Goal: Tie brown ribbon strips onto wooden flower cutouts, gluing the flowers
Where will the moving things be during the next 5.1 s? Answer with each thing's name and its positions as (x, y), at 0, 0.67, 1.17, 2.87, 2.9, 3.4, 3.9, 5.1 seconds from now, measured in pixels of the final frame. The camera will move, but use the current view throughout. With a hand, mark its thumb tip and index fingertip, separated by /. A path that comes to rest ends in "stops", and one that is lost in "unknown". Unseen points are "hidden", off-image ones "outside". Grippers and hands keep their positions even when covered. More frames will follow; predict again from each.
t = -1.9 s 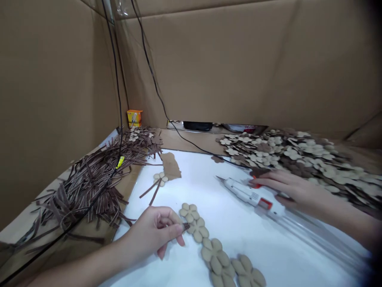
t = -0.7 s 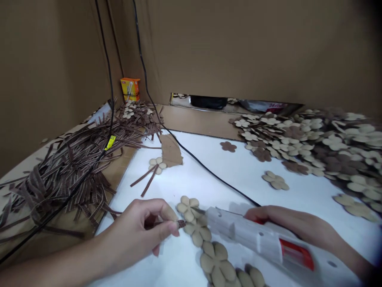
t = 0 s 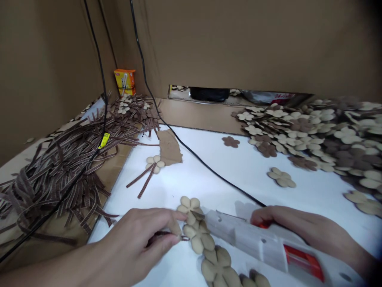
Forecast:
white hot glue gun: (266, 246) (265, 243) (266, 245) (294, 202) (291, 205) (266, 200) (274, 197) (274, 197)
brown ribbon strip: (182, 238) (182, 234) (183, 234) (170, 225) (169, 220) (156, 225) (158, 228) (176, 270)
left hand: (175, 235)/(175, 248) (177, 233)/(181, 246) (178, 234)/(180, 246) (176, 224)/(176, 230) (175, 220)/(174, 225) (174, 208)/(169, 212) (173, 211)/(171, 215) (187, 246)/(183, 249)
right hand: (271, 226)/(254, 225) (273, 227)/(257, 227) (274, 229)/(257, 229) (305, 201)/(283, 174) (304, 202)/(280, 176) (292, 201)/(262, 175) unknown

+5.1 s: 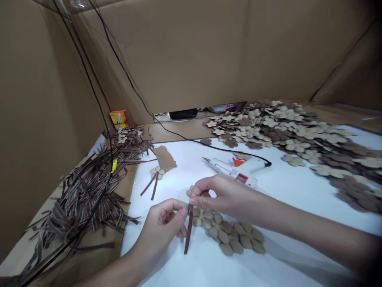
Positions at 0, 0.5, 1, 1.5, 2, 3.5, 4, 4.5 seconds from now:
brown ribbon strip: (189, 225) (191, 226) (196, 215) (204, 213) (201, 216) (193, 212) (184, 195) (186, 193)
left hand: (191, 206)/(191, 216) (190, 208)/(189, 223) (189, 211)/(190, 225) (188, 209)/(192, 224) (189, 209)/(190, 218) (200, 196)/(198, 207) (194, 190)/(193, 200) (190, 189)/(191, 197)
right hand: (189, 199)/(192, 208) (191, 199)/(193, 206) (194, 195)/(198, 202) (202, 191)/(206, 199) (199, 195)/(207, 204) (199, 188)/(199, 197) (201, 189)/(204, 196) (205, 192)/(200, 188)

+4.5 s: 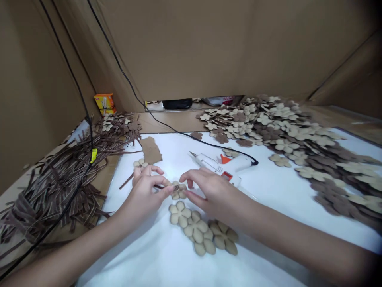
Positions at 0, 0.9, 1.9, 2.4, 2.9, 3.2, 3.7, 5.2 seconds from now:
right hand: (186, 188)/(182, 184) (179, 184)/(179, 190) (182, 186)/(181, 190) (180, 186)/(181, 190) (179, 185)/(179, 188) stops

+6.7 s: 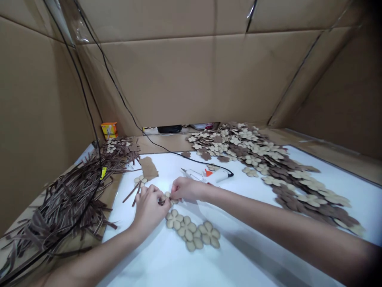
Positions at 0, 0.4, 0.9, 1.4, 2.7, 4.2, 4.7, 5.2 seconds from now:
brown ribbon strip: (162, 201) (162, 200) (163, 200) (162, 200) (173, 207) (174, 202) (174, 204) (172, 197)
beige flower cutout: (171, 198) (170, 197) (170, 196) (169, 196) (179, 184) (165, 187) (163, 191) (165, 187)
right hand: (168, 196)/(171, 198) (167, 196)/(172, 200) (169, 197)/(174, 199) (173, 195)/(174, 198) (172, 188)/(171, 187) (171, 184)/(171, 177) (170, 188)/(170, 179) (170, 185)/(169, 179)

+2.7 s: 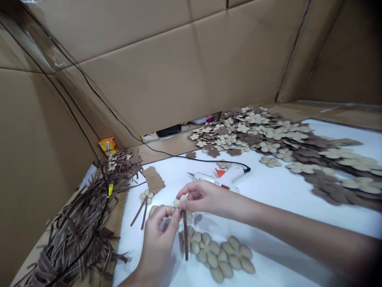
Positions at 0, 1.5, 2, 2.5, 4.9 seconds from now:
brown ribbon strip: (185, 229) (185, 222) (185, 225) (181, 217) hidden
beige flower cutout: (183, 206) (188, 203) (189, 204) (187, 203) (121, 158)
right hand: (178, 207)/(179, 204) (177, 202)/(177, 190) (177, 207)/(176, 193) (175, 204)/(175, 193) (243, 157)/(247, 160)

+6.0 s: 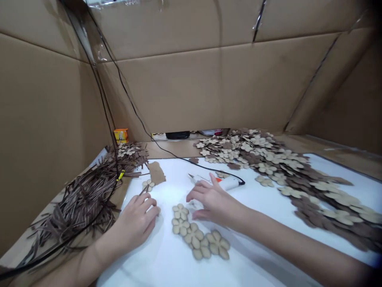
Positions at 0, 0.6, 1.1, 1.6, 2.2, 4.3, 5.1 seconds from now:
white hot glue gun: (216, 183) (213, 190) (222, 210) (223, 221) (225, 224) (235, 215) hidden
left hand: (153, 214)/(160, 214) (109, 193)/(109, 193) (164, 234)/(178, 216) (170, 230)/(183, 214) (170, 233)/(183, 217) (169, 230)/(182, 218) (116, 190)/(112, 193)
right hand: (190, 218)/(188, 205) (228, 188)/(210, 182) (219, 208)/(214, 205) (219, 209)/(215, 212) (218, 214)/(218, 216) (234, 207)/(228, 205) unknown

